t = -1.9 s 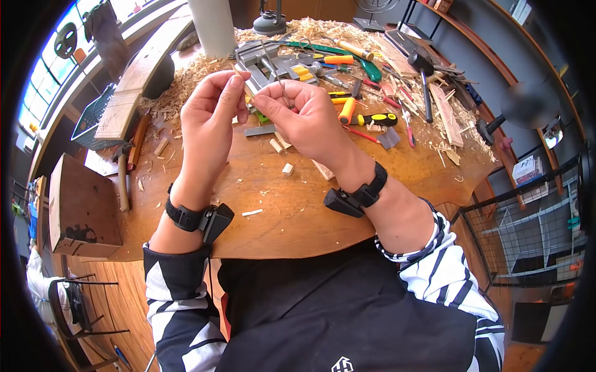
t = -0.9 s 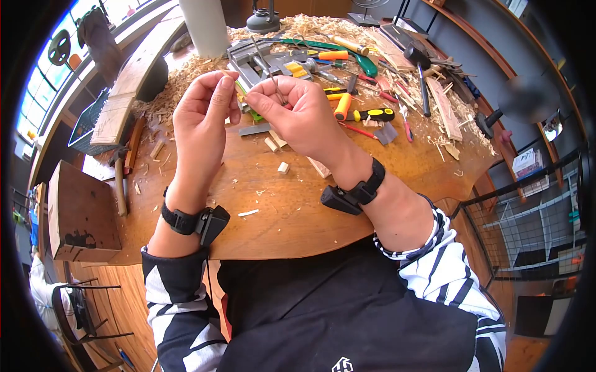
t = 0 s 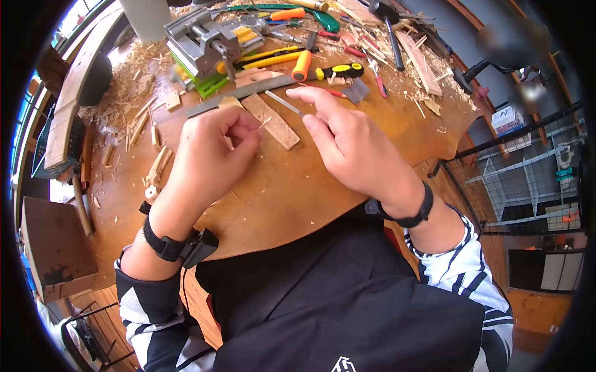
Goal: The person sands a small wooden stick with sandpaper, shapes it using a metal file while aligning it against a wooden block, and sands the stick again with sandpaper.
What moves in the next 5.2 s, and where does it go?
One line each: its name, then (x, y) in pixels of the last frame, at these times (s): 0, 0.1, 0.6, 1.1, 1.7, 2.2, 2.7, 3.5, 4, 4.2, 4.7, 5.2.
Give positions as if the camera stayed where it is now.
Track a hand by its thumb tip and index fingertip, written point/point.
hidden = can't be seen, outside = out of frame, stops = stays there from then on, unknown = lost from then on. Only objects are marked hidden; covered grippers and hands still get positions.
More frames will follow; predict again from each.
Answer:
small thin wooden stick: (264, 124) (265, 126) (271, 128) (273, 126) (273, 127) (276, 126) (276, 128) (276, 127) (277, 126) stops
slim metal needle file: (287, 104) (290, 118) (287, 130) (287, 128) (285, 131) (286, 128) (285, 126) (285, 127) (280, 122) stops
left hand: (258, 131)/(254, 131) (257, 134)/(254, 133) (263, 136)/(258, 136) (266, 136)/(261, 135) (266, 136)/(260, 135) (269, 134)/(262, 134) (271, 133)/(263, 133) (270, 133)/(260, 132) (272, 133)/(263, 134) (272, 135)/(263, 136) (277, 134)/(269, 134) (272, 134)/(264, 134)
right hand: (311, 119)/(299, 97) (317, 138)/(299, 113) (318, 153)/(300, 130) (316, 155)/(296, 129) (318, 163)/(298, 134) (319, 159)/(298, 132) (318, 157)/(297, 129) (318, 157)/(298, 133) (316, 150)/(295, 124) (317, 157)/(297, 134) (319, 155)/(300, 128) (319, 153)/(298, 127)

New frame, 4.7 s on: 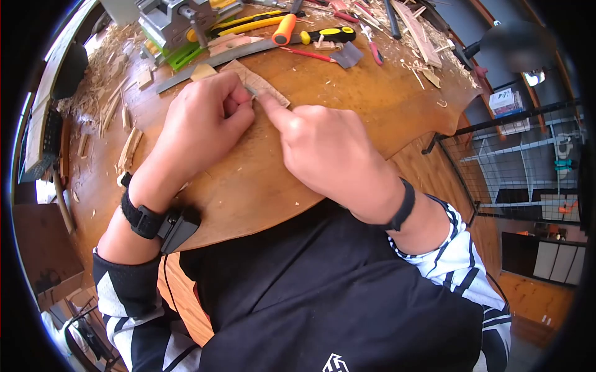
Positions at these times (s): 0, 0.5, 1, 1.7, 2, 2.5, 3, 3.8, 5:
small thin wooden stick: (253, 98) (251, 97) (249, 99) (248, 96) (244, 90) (200, 71) (186, 49) (166, 55) (168, 54)
slim metal needle file: (252, 91) (251, 91) (259, 98) (262, 74) (258, 52) (198, 37) (214, 5) (189, 24) (194, 22)
left hand: (246, 108)/(237, 107) (240, 107)/(231, 108) (242, 109)/(231, 109) (239, 106)/(231, 108) (237, 103)/(229, 106) (196, 76)/(194, 78) (178, 62)/(178, 62) (163, 55)/(163, 49) (154, 53)/(164, 55)
right hand: (297, 131)/(273, 98) (297, 129)/(271, 98) (303, 137)/(278, 104) (287, 103)/(280, 83) (278, 61)/(277, 46) (211, 67)/(213, 62) (200, 28)/(205, 36) (189, 56)/(190, 58) (186, 66)/(181, 54)

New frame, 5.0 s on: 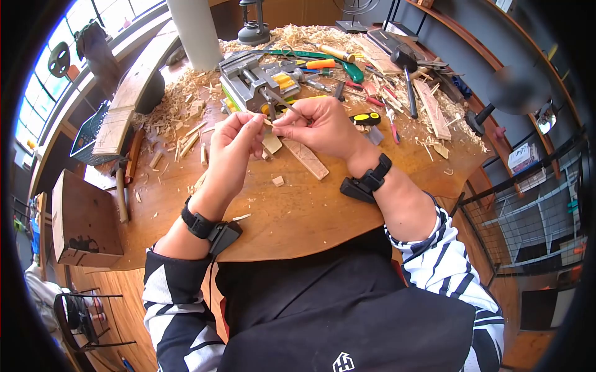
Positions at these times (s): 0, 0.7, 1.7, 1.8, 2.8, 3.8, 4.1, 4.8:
small thin wooden stick: (266, 122) (253, 119) (258, 112) (259, 112) (274, 118) (273, 119) (269, 118) (278, 120)
slim metal needle file: (286, 105) (282, 106) (271, 110) (272, 112) (270, 114) (277, 106) (277, 109) (285, 115)
left hand: (258, 118)/(263, 121) (249, 111)/(256, 114) (262, 121)/(261, 99) (261, 122)/(261, 100) (269, 132)/(275, 116) (272, 129)/(279, 115) (262, 126)/(275, 115) (269, 128)/(276, 123)
right hand: (277, 133)/(275, 124) (281, 119)/(286, 120) (284, 115)/(291, 124) (283, 114)/(291, 124) (283, 120)/(288, 126) (290, 108)/(292, 118) (292, 111)/(300, 118) (298, 114)/(306, 109)

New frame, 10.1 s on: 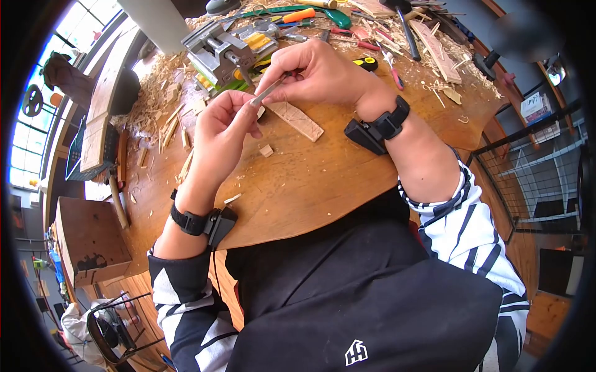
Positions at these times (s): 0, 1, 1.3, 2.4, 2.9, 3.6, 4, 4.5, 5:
small thin wooden stick: (260, 99) (258, 97) (253, 97) (259, 96) (263, 95) (258, 90) (255, 84) (258, 88) (263, 94)
slim metal needle file: (269, 90) (271, 85) (272, 82) (273, 91) (275, 93) (275, 87) (281, 75) (283, 84) (281, 97)
left hand: (254, 103)/(258, 105) (254, 100)/(259, 105) (257, 98)/(257, 92) (258, 103)/(253, 99) (255, 98)/(254, 96) (250, 96)/(255, 96) (241, 93)/(246, 93) (257, 97)/(255, 92) (261, 100)/(259, 99)
right hand: (269, 102)/(262, 95) (267, 98)/(262, 90) (270, 94)/(270, 88) (270, 95)/(269, 94) (272, 95)/(271, 93) (266, 96)/(265, 88) (274, 79)/(272, 77) (272, 86)/(273, 84) (271, 94)/(269, 92)

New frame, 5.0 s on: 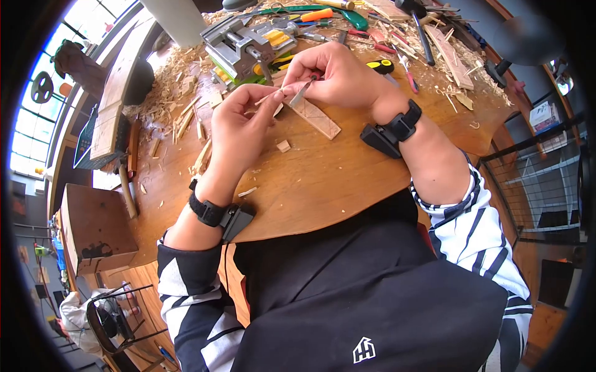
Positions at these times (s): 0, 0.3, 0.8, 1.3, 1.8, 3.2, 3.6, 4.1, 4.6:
small thin wooden stick: (283, 89) (273, 78) (277, 77) (248, 60) (252, 62) (284, 80) (282, 78) (267, 69) (276, 75)
slim metal needle file: (301, 94) (303, 69) (304, 68) (308, 60) stops
left hand: (281, 96)/(278, 95) (245, 82)/(251, 85) (263, 87)/(264, 91) (236, 77)/(244, 74) (243, 81)/(246, 75) (270, 93)/(269, 94) (267, 92)/(267, 93) (254, 85)/(256, 86) (263, 90)/(263, 90)
right hand: (291, 90)/(289, 88) (297, 74)/(297, 71) (296, 75)/(296, 69) (297, 65)/(298, 63) stops

